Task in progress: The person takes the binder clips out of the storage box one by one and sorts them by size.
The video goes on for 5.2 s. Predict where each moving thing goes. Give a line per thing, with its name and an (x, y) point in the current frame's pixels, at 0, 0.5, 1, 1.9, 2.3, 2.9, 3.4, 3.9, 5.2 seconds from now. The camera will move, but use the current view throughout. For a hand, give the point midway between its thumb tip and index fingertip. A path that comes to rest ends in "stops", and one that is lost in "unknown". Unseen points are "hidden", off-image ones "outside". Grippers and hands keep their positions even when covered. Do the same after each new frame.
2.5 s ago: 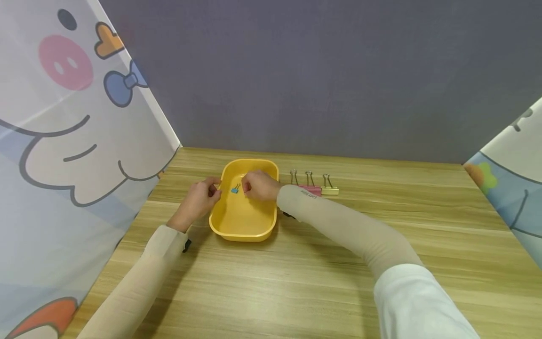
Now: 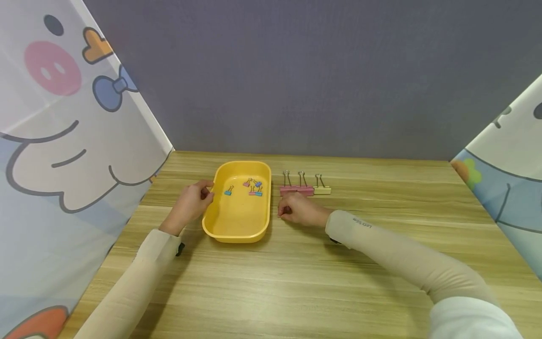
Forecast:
right hand: (279, 221) (281, 211) (274, 193) (243, 192) (244, 194) (245, 193) (247, 196) (247, 198) (252, 199)

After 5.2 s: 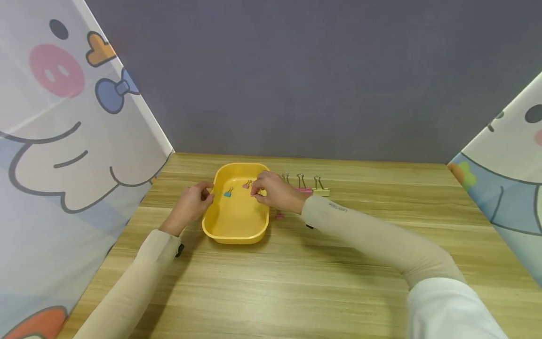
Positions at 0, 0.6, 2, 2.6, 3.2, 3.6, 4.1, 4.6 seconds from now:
small pink binder clip: (253, 196) (281, 197) (285, 216) stops
right hand: (251, 200) (280, 201) (285, 220) (281, 197) (260, 192) (245, 194) (249, 197) (254, 195)

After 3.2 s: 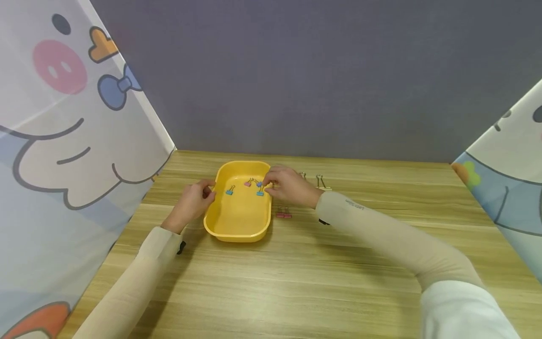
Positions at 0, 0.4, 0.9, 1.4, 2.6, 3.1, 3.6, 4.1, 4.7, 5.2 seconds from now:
small teal binder clip: (260, 193) hidden hidden hidden hidden (248, 192) (252, 185) (278, 186) (301, 201) (297, 215)
right hand: (262, 191) (248, 192) (252, 196) (256, 194) (249, 193) (246, 194) (251, 189) (279, 192) (304, 207) (299, 221)

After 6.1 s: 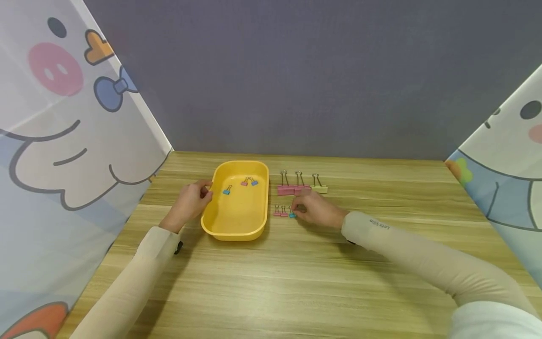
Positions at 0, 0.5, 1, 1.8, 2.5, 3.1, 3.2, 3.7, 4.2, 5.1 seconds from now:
small teal binder clip: (227, 191) (227, 191) (227, 191) (227, 191) (227, 191) (225, 191) (225, 191) (226, 195) (228, 201) (250, 187)
right hand: (293, 217) (281, 206) (262, 200) (237, 193) (226, 189) (223, 194) (223, 195) (224, 198) (226, 203) (250, 190)

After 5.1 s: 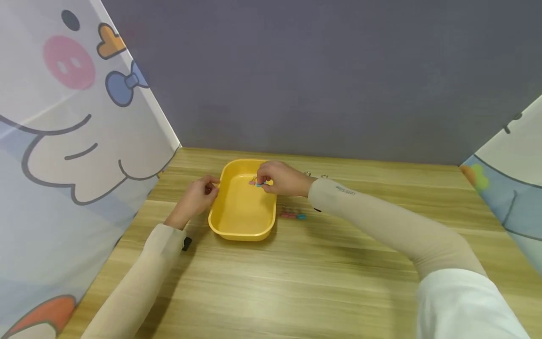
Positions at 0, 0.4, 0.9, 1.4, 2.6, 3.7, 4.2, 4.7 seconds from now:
small teal binder clip: (259, 186) (282, 186) (305, 200) (311, 218) (307, 216) stops
right hand: (259, 189) (282, 192) (307, 205) (314, 221) (302, 204) (258, 190) (252, 180) (248, 183)

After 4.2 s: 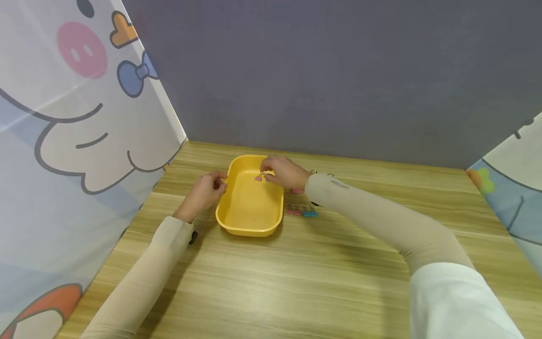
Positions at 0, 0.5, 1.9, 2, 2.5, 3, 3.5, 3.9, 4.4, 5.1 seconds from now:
tiny pink binder clip: (258, 178) (258, 178) (255, 179) (256, 178) (280, 165) (308, 176) (325, 203) (324, 216) stops
right hand: (260, 177) (255, 180) (252, 180) (254, 178) (278, 167) (309, 179) (327, 207) (326, 221) (325, 220) (325, 208)

